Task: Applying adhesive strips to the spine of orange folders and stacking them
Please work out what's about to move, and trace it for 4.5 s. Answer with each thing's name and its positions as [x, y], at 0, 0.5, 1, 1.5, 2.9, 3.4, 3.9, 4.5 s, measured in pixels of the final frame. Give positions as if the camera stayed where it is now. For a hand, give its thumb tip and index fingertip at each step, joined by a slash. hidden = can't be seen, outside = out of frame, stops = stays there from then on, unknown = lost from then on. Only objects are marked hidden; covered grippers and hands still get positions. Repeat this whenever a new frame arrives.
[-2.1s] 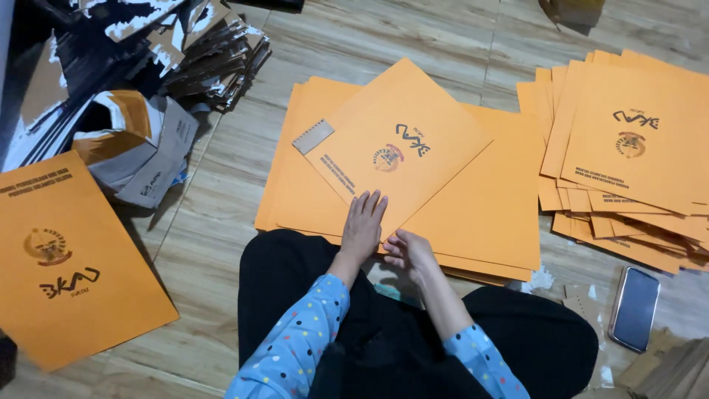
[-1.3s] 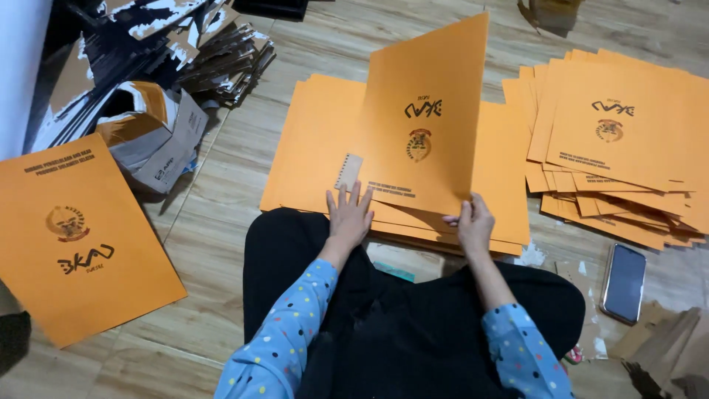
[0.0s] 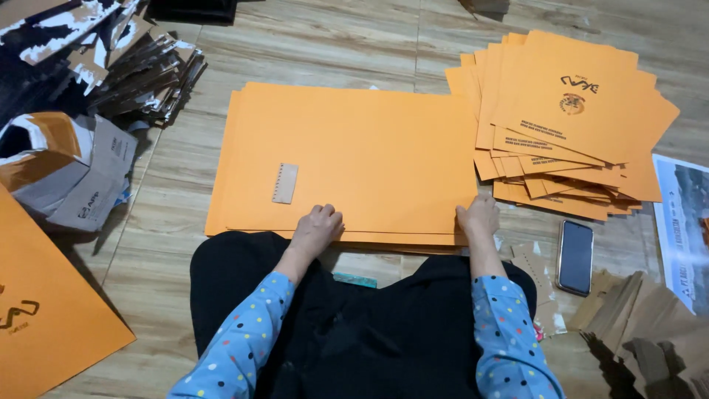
orange printed folder sheet: [354, 161] [360, 161] [359, 160] [364, 171] [385, 80] [402, 115] [432, 140] [382, 156]
small perforated cardboard strip: [285, 183] [285, 183] [285, 183] [280, 171] [253, 180] stops
left hand: [340, 226]/[337, 221] [352, 229]/[347, 225] [373, 222]/[369, 219] [286, 185]/[271, 164] [258, 108]/[248, 97] [264, 137]/[263, 129] [331, 164]/[327, 155] [333, 179]/[324, 183]
right hand: [458, 206]/[481, 199] [477, 202]/[487, 200] [480, 201]/[485, 195] [472, 165]/[477, 161] [562, 152]/[566, 148] [509, 169]/[516, 163] [520, 132]/[525, 134] [337, 191]/[341, 186]

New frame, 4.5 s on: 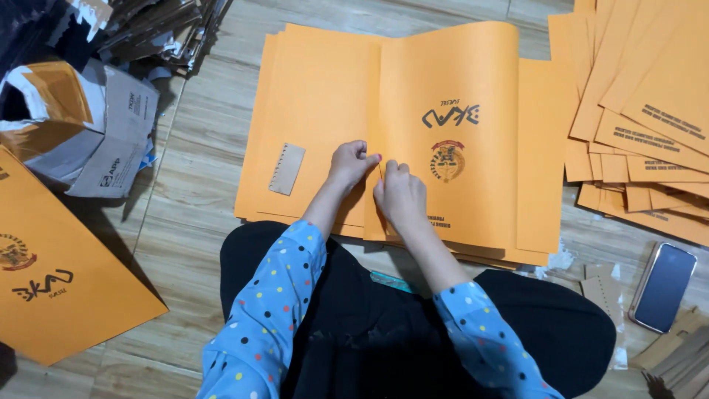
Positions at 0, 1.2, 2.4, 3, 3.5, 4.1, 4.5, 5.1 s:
orange printed folder sheet: [445, 139] [460, 137] stops
small perforated cardboard strip: [287, 168] hidden [370, 203] stops
left hand: [380, 158]/[369, 161] [326, 182]/[329, 136] [372, 232]/[371, 178] [371, 233]/[371, 176] [372, 233]/[372, 176] [373, 233]/[374, 177] [373, 231]/[375, 188] [370, 230]/[374, 194]
right hand: [385, 181]/[391, 176] [462, 187]/[502, 141] [466, 183]/[501, 141] [468, 181]/[502, 142] stops

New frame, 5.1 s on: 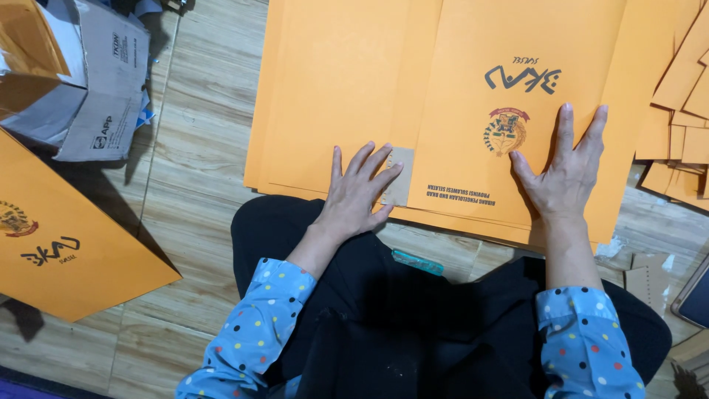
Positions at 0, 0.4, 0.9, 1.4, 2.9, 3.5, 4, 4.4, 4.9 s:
left hand: [392, 207]/[400, 167] [394, 209]/[399, 166] [392, 209]/[400, 165] [392, 210]/[400, 166] [406, 204]/[398, 173] [406, 203]/[398, 173] [409, 203]/[404, 172] [410, 198]/[420, 180] [422, 189]/[421, 186]

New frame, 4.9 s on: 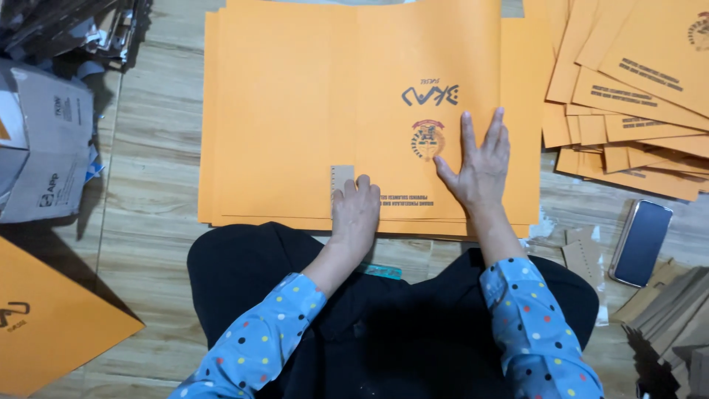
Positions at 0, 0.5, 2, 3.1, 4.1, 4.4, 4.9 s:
small perforated cardboard strip: [342, 182] [345, 194] stops
left hand: [369, 200]/[368, 198] [359, 225]/[362, 193] [357, 222]/[359, 192] [348, 223]/[351, 183] [348, 223]/[340, 160] [348, 223]/[342, 160] [348, 224]/[349, 168]

